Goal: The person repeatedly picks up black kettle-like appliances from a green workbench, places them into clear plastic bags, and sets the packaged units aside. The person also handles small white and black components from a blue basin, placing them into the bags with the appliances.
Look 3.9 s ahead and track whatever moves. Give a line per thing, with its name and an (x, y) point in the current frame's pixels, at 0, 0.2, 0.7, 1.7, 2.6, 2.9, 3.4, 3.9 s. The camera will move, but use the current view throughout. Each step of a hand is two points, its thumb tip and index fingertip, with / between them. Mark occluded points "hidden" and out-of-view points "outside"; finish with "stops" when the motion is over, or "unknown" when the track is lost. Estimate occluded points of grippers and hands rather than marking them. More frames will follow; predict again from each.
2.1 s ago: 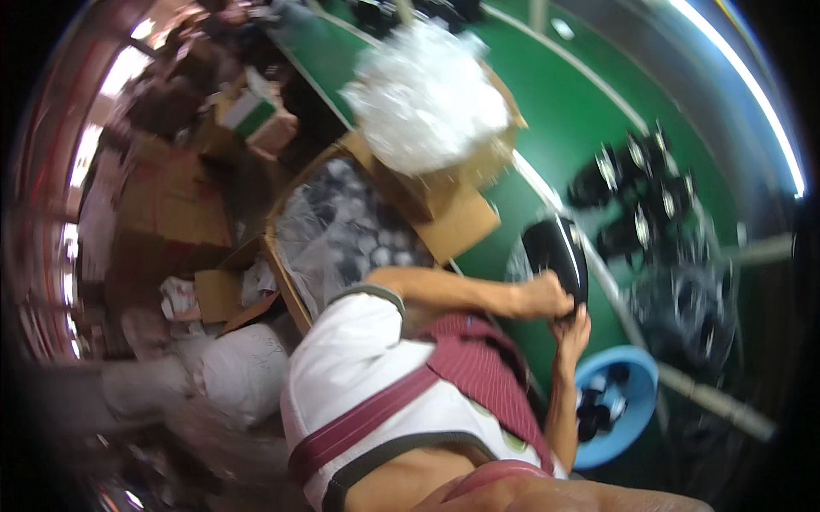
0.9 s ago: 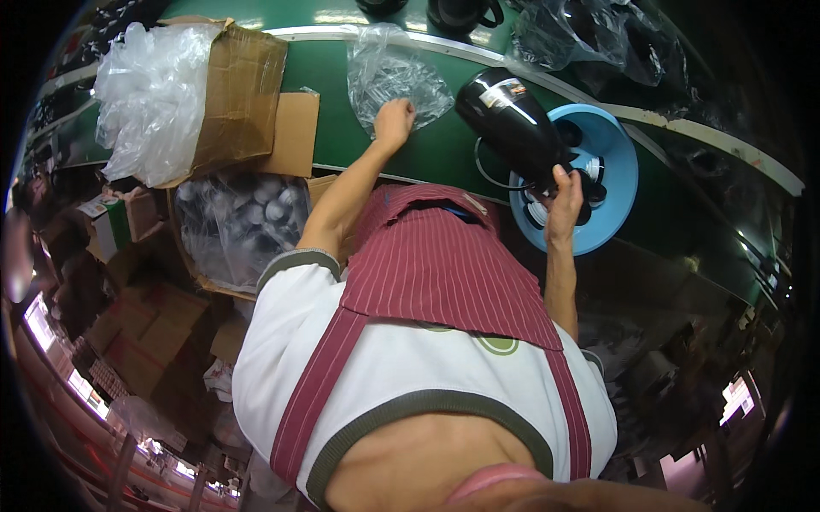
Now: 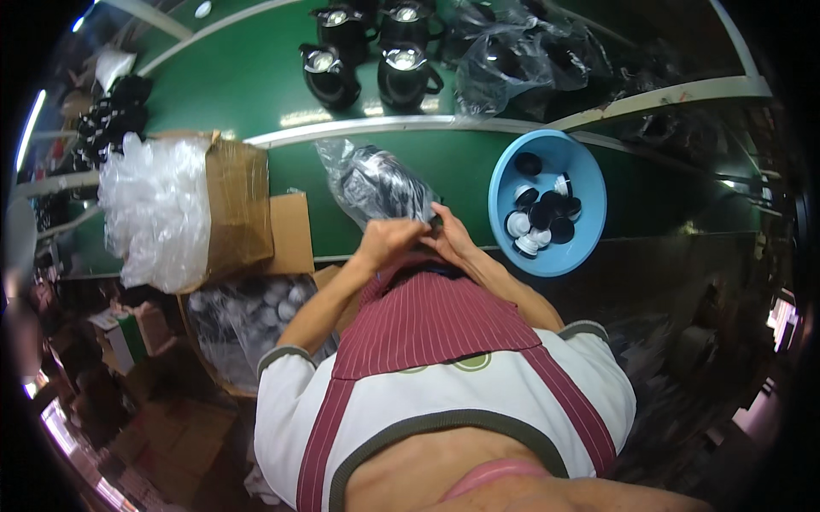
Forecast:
black kettle: (387, 189) (447, 127) outside (474, 4) stops
black kettle: (405, 77) (405, 77) (405, 77) (392, 141) (362, 189) (362, 181) (364, 189) (367, 193)
clear plastic bag: (374, 183) (444, 117) outside (474, 6) stops
black and white kettle lid: hidden hidden hidden hidden hidden (509, 156) (404, 173) (415, 176)
left hand: (423, 233)/(418, 230) (478, 234)/(483, 223) (432, 169)/(430, 160) (400, 154)/(381, 150) (402, 192)/(382, 182) (392, 185)/(375, 177) (396, 196)/(381, 186) (404, 202)/(390, 191)
right hand: (436, 205)/(426, 205) (490, 168)/(463, 157) outside (513, 231)/(532, 205) (532, 209)/(544, 199) (506, 161)/(512, 139) (405, 190)/(397, 150) (409, 168)/(430, 172)

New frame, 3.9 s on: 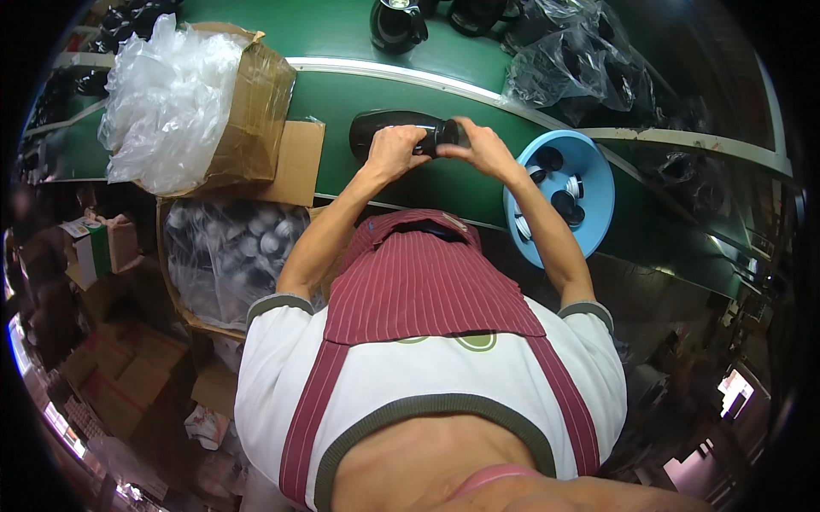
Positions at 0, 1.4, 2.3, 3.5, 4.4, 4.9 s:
black kettle: (397, 136) (439, 151) (415, 151) (428, 127) (518, 48) (518, 48)
black kettle: (477, 13) (477, 13) (477, 13) (477, 13) (477, 13) outside
clear plastic bag: hidden (319, 102) (342, 139) (425, 122) (512, 51) (512, 51)
black and white kettle lid: (447, 134) (484, 180) (456, 179) hidden hidden hidden
left hand: (427, 157)/(417, 142) (383, 122)/(383, 116) (368, 143)/(368, 145) (464, 192)/(466, 184) (507, 6)/(493, 10) outside
right hand: (447, 124)/(460, 135) (480, 169)/(487, 171) (460, 161)/(450, 161) (450, 161)/(467, 147) (568, 149)/(580, 143) (515, 200)/(531, 200)

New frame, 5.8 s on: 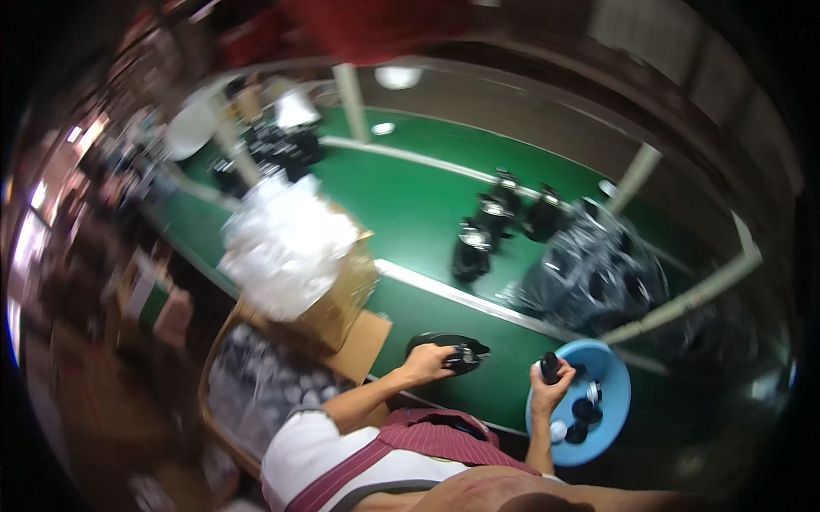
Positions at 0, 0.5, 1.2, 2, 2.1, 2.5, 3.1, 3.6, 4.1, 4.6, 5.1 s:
black kettle: (446, 355) (444, 351) (445, 354) (447, 357) (447, 356) (453, 364) (481, 340) (626, 248) (557, 346) (531, 368) (508, 364)
clear plastic bag: hidden hidden hidden hidden hidden hidden hidden (228, 267) (427, 332) (399, 341) (424, 336)
black and white kettle lid: (550, 369) (476, 354) (483, 365) (484, 371) (488, 369) (490, 379) (522, 348) hidden hidden hidden hidden
left hand: (454, 370)/(452, 356) (454, 367)/(451, 359) (459, 373)/(461, 364) (461, 376)/(462, 368) (462, 373)/(464, 367) (466, 386)/(468, 379) (279, 273)/(234, 254) (231, 269)/(223, 264) (404, 308)/(386, 311) (414, 366)/(399, 352) (440, 358)/(445, 343)
right hand: (534, 368)/(557, 370) (469, 363)/(486, 333) (487, 350)/(491, 373) (477, 379)/(494, 357) (476, 378)/(493, 353) (495, 357)/(500, 367) (512, 344)/(532, 329) (630, 320)/(586, 282) (574, 384)/(554, 369) (557, 398)/(533, 386) (550, 390)/(525, 385)

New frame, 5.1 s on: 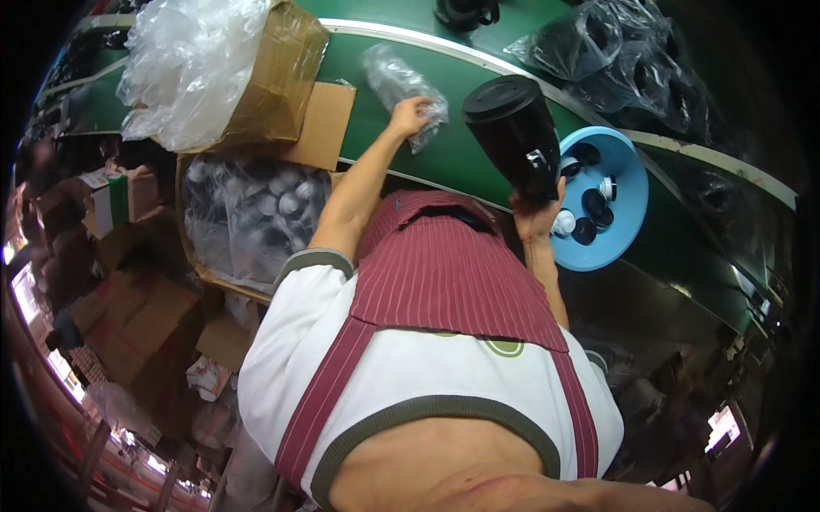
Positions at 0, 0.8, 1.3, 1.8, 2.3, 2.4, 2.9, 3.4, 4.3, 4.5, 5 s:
black kettle: (515, 134) (427, 140) (486, 114) (524, 49) (529, 7) (538, 13) stops
black kettle: (465, 12) (465, 12) (465, 12) (465, 12) outside (424, 5) (453, 94) (454, 102) (460, 116) (459, 114) (465, 122)
clear plastic bag: (405, 93) (350, 105) (490, 107) (522, 54) (524, 10) (533, 16) stops
black and white kettle lid: hidden hidden hidden hidden hidden (605, 149) (561, 162) (532, 119) (510, 134) (509, 130) (513, 148)
left hand: (428, 119)/(432, 101) (390, 95)/(391, 99) (497, 168)/(503, 160) (503, 20)/(490, 15) (428, 8)/(398, 6) (421, 19)/(390, 18) (443, 111)/(423, 88) (459, 126)/(447, 108) (473, 145)/(476, 126) (474, 144)/(476, 126) (480, 152)/(484, 143)
right hand: (567, 181)/(536, 166) (446, 179)/(469, 152) (501, 143)/(508, 147) (518, 50)/(553, 35) (518, 4)/outside (548, 52)/(570, 36) (549, 170)/(574, 154) (536, 117)/(548, 110) (526, 119)/(517, 149) (514, 138)/(527, 125) (507, 137)/(511, 144)

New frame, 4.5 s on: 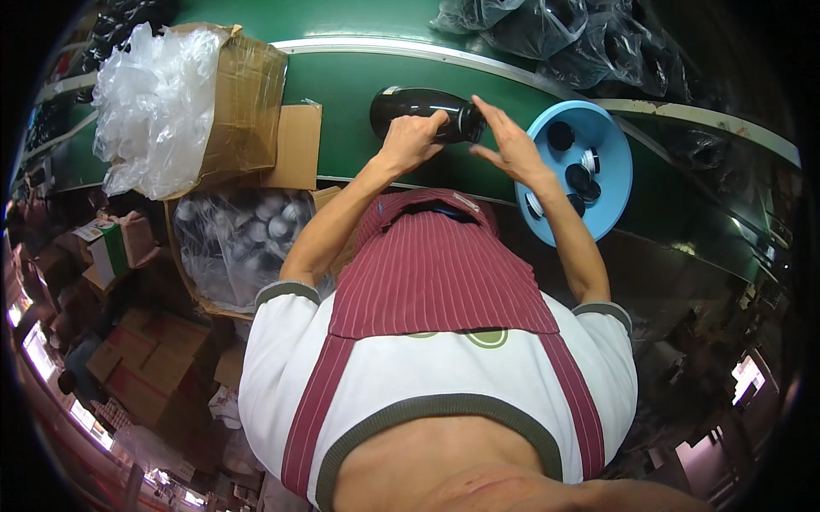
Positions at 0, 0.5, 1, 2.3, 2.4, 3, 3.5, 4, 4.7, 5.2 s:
black kettle: (422, 115) (431, 121) (431, 131) (483, 134) (445, 137) (394, 114) (404, 49) outside stops
black kettle: outside outside outside outside outside outside outside outside outside (490, 11)
clear plastic bag: hidden hidden hidden (363, 109) (353, 111) (355, 103) (402, 52) outside stops
black and white kettle lid: (473, 123) (484, 138) (484, 135) (534, 175) (501, 167) (451, 141) (442, 77) outside stops
black and white kettle lid: hidden hidden hidden hidden hidden hidden hidden hidden (546, 147) (569, 149)
left hand: (443, 142)/(441, 123) (451, 149)/(453, 139) (282, 71)/(254, 72) (394, 127)/(387, 121) (385, 120)/(385, 120) (414, 139)/(414, 132) (405, 106)/(405, 102) (375, 4)/(376, 3) outside (466, 26)/(453, 4)
right hand: (479, 130)/(492, 112) (475, 128)/(482, 134) (474, 122)/(487, 125) (525, 171)/(530, 167) (505, 161)/(497, 160) (432, 154)/(453, 129) (415, 71)/(437, 64) outside (539, 155)/(563, 143) (567, 143)/(582, 151)

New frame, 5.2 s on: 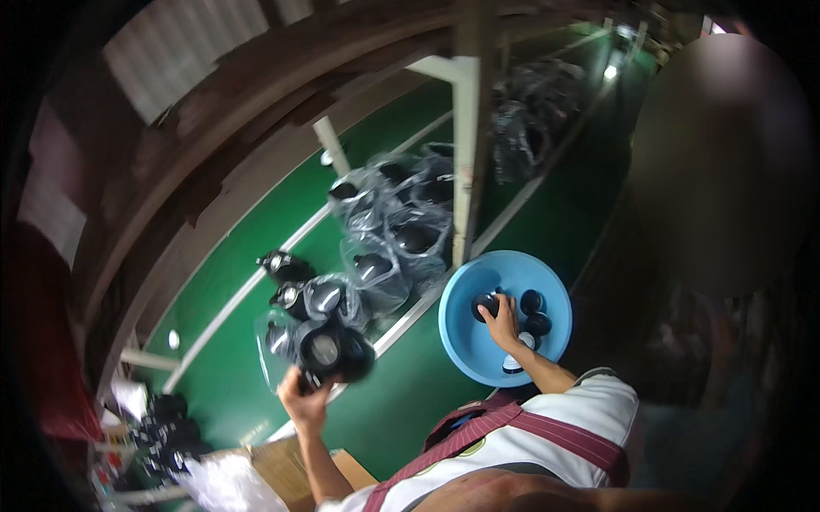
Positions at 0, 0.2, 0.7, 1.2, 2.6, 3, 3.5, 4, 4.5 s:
black kettle: (333, 353) (374, 393) (378, 396) (358, 452) (383, 399) (383, 388) (384, 410) (385, 421) (383, 420)
black and white kettle lid: (487, 307) (510, 259) (398, 241) (320, 402) (367, 386) (367, 386) (385, 405) (391, 420) (391, 414)
left hand: (336, 371)/(318, 369) (372, 402)/(359, 405) (390, 402)/(380, 403) (338, 488)/(321, 469) outside/(329, 493) (403, 417)/(371, 418) (392, 428)/(376, 435) (392, 439)/(377, 441) (393, 439)/(376, 443)
right hand: (481, 308)/(495, 294) (510, 257)/(528, 238) (411, 207)/(382, 128) (319, 411)/(278, 385) (372, 404)/(361, 374) (373, 406)/(358, 379) (401, 413)/(368, 398) (409, 421)/(379, 417) (419, 391)/(418, 358)

